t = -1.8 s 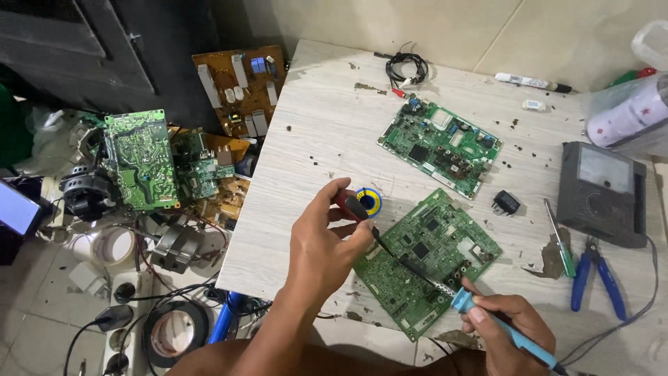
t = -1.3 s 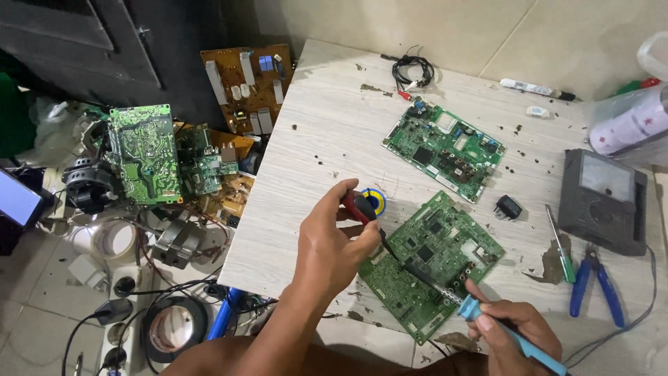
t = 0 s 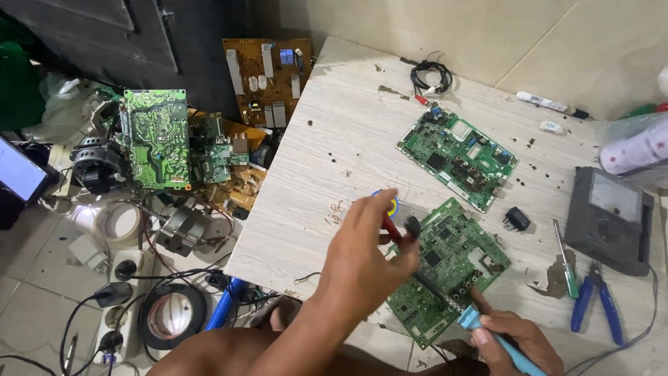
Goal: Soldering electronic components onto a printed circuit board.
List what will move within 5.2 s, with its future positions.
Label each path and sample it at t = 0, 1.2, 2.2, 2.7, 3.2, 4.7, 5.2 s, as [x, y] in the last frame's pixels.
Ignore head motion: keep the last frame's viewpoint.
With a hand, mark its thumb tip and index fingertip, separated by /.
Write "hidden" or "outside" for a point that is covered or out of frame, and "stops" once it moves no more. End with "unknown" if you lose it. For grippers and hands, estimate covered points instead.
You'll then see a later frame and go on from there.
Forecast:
red-handled needle-nose pliers: [402, 236] [416, 267] [412, 264] [417, 265] [415, 265] [421, 266] [416, 261]
left hand: [416, 247]/[396, 192] [422, 269]/[436, 234] [404, 276]/[408, 241] [407, 277]/[414, 244] [407, 282]/[408, 240] [413, 277]/[417, 244] [410, 273]/[417, 238]

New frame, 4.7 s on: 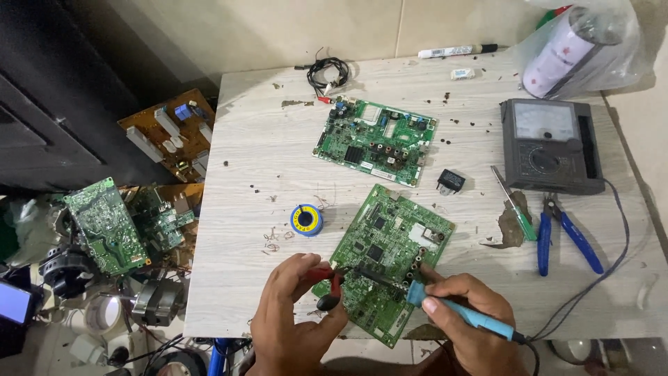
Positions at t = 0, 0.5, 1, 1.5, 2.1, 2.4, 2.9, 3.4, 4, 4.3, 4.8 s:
light blue soldering iron: [426, 298] [423, 295] [429, 299] [413, 322] [409, 321] [406, 326] [407, 326] [407, 324] [425, 303] [426, 297] [426, 294]
red-handled needle-nose pliers: [331, 277] [327, 272] [325, 274] [323, 275] [327, 273] [321, 269] stops
left hand: [334, 287]/[311, 259] [333, 284]/[314, 252] [329, 281]/[312, 251] [329, 285]/[312, 250] [332, 289]/[314, 250] [329, 278]/[309, 243] stops
right hand: [429, 301]/[428, 299] [426, 297]/[426, 295] [430, 303]/[430, 297] [409, 324]/[407, 324] [406, 325]/[402, 323] [402, 330]/[402, 323] [405, 329]/[403, 322] [404, 327]/[401, 319] [426, 304]/[426, 299] [429, 300]/[428, 293] [429, 297]/[428, 291]

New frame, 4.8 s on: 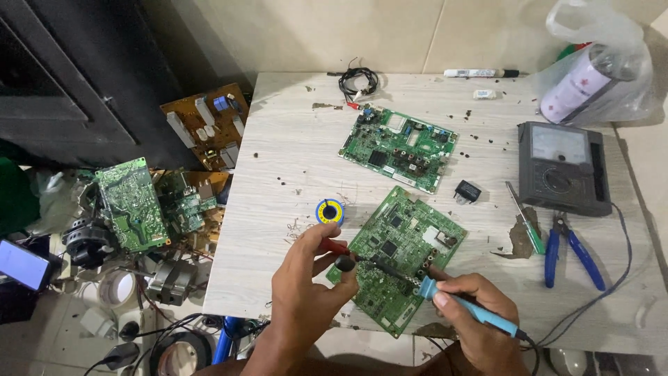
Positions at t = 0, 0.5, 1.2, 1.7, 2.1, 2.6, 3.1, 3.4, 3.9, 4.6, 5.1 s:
red-handled needle-nose pliers: [343, 253] [348, 255] [353, 260] [360, 262] stops
left hand: [348, 269]/[336, 228] [353, 268]/[340, 231] [353, 278]/[348, 237] [358, 277]/[350, 240] [354, 274]/[353, 240] [359, 276]/[349, 240] [358, 268]/[350, 236] [360, 268]/[350, 238] stops

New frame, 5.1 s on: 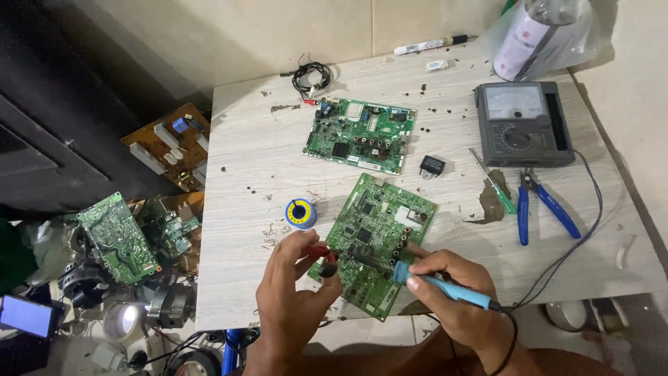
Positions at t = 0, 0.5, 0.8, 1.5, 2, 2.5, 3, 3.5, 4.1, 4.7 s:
light blue soldering iron: [410, 276] [399, 291] [397, 294] [398, 296] [397, 296] [410, 280] [410, 273] [413, 271] [418, 271] [420, 272]
red-handled needle-nose pliers: [326, 256] [324, 256] [323, 255] [323, 254] [322, 253] [322, 254] [321, 253] [316, 253] [252, 251] hidden
left hand: [329, 267]/[314, 237] [326, 268]/[312, 236] [326, 268]/[311, 234] [327, 265]/[312, 232] [326, 265]/[311, 232] [326, 266]/[311, 233] [326, 265]/[311, 233] [323, 265]/[305, 231] [262, 240]/[222, 213] [308, 238]/[276, 195]
right hand: [412, 279]/[412, 277] [395, 299]/[395, 290] [392, 301]/[392, 296] [393, 303]/[391, 294] [394, 303]/[391, 293] [409, 289]/[410, 283] [411, 275]/[411, 274] [416, 273]/[413, 269] [419, 271]/[417, 271] [419, 269]/[419, 272]

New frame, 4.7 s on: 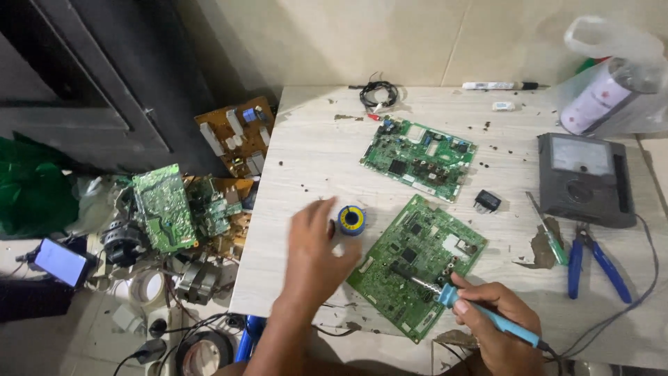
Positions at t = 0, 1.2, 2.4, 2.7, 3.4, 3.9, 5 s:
blue and yellow solder wire spool: [352, 219] [347, 251] [349, 252] stops
left hand: [353, 246]/[332, 198] [365, 264]/[356, 233] [363, 263]/[356, 231] [363, 262]/[354, 233] [364, 264]/[358, 232] stops

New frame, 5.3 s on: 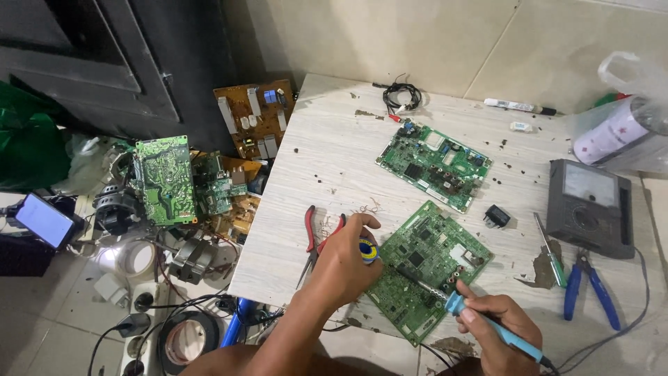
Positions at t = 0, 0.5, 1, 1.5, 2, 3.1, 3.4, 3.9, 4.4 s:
light blue soldering iron: [464, 309] [463, 312] [457, 318] [454, 318] [454, 318] [454, 322] [454, 323] [452, 323] [464, 307]
blue and yellow solder wire spool: [366, 251] [369, 253] [371, 254] [375, 257] [365, 243] [361, 237] [361, 227] stops
left hand: [379, 264]/[375, 229] [381, 266]/[380, 231] [382, 269]/[381, 234] [384, 270]/[386, 231] [377, 266]/[373, 227] [377, 249]/[368, 215] [374, 235]/[367, 207] [378, 241]/[369, 206] [373, 243]/[372, 211]
right hand: [468, 309]/[466, 308] [463, 311]/[463, 310] [457, 321]/[452, 316] [455, 323]/[450, 316] [453, 323]/[449, 317] [454, 327]/[448, 321] [455, 325]/[450, 318] [452, 327]/[448, 318] [467, 311]/[464, 319]

